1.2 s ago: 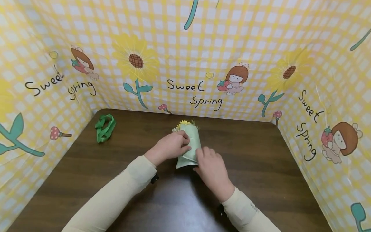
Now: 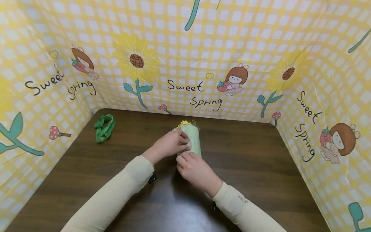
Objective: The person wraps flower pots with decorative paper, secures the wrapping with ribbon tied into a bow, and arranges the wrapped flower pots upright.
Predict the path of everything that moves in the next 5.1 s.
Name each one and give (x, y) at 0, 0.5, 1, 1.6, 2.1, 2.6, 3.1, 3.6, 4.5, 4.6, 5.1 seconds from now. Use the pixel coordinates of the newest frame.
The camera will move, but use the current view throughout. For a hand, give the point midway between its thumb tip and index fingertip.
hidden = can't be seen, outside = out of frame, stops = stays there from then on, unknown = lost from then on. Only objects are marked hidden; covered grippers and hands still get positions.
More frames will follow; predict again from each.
flowers wrapped in pale green paper: (191, 144) (192, 144) (188, 145) (187, 146) (189, 151) (188, 153) stops
green ribbon: (105, 128) (105, 128) (105, 128) (105, 128) (105, 128) (105, 128) (105, 128) (105, 128) (110, 128) (112, 128) (117, 134)
left hand: (183, 144) (184, 143) (182, 142) (177, 144) (178, 149) (178, 154) (179, 157) (164, 147) (109, 126) (112, 124) (99, 129)
right hand: (176, 163) (173, 167) (187, 142) (184, 144) (185, 149) (181, 154) stops

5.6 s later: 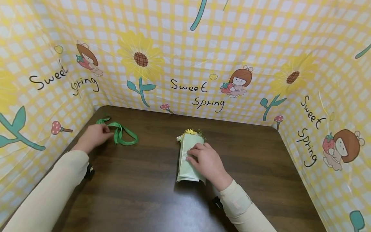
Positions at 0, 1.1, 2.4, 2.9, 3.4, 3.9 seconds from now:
green ribbon: (119, 131) hidden (174, 124) stops

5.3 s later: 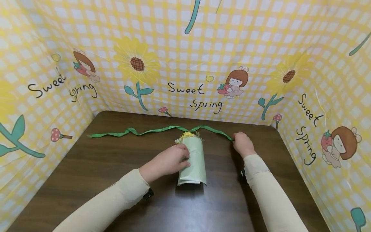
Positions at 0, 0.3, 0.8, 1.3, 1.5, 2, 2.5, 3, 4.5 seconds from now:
flowers wrapped in pale green paper: (192, 159) (192, 158) (192, 158) (192, 158) (192, 158) (193, 159) (194, 159) (194, 159) (189, 130)
green ribbon: (170, 128) (170, 130) (177, 135) stops
left hand: (183, 162) (182, 163) (183, 163) (183, 159) (183, 158) (179, 159) (181, 161) (182, 161) (179, 130)
right hand: (227, 140) (238, 140) (247, 143) (193, 150) (191, 153) (194, 159) (195, 159) (193, 161) (189, 130)

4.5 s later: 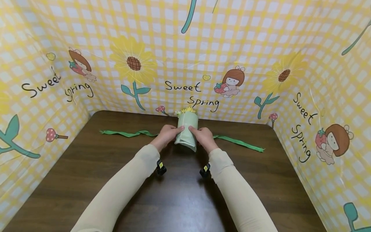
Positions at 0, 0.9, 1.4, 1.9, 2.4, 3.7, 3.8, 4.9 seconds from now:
flowers wrapped in pale green paper: (187, 130) (187, 129) (187, 130) (187, 137) (187, 150) (186, 158) stops
green ribbon: (152, 135) (152, 135) (152, 135) (149, 140) (151, 154) (154, 164) (154, 164) (167, 164)
left hand: (177, 129) (177, 128) (176, 130) (177, 138) (177, 151) (175, 160) (175, 159) (122, 144)
right hand: (186, 129) (188, 128) (187, 129) (187, 137) (188, 150) (180, 157) stops

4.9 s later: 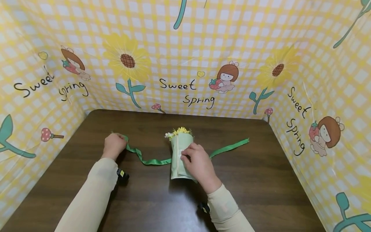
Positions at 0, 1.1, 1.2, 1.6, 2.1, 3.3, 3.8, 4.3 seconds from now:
green ribbon: (164, 162) (208, 155) (215, 154) (186, 146) (188, 146) (190, 151) stops
right hand: (175, 154) (174, 156) (176, 156) (175, 155) (188, 149) (238, 161) (228, 146) (226, 136)

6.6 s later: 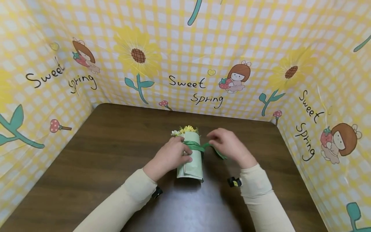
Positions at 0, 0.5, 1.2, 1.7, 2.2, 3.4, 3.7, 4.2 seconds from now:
left hand: (186, 156) (187, 156) (186, 157) (185, 157) (184, 150) (183, 151) (179, 150) (179, 152)
right hand: (204, 138) (189, 146) (187, 147) (187, 151) (187, 152) (193, 154) (194, 147) (186, 142)

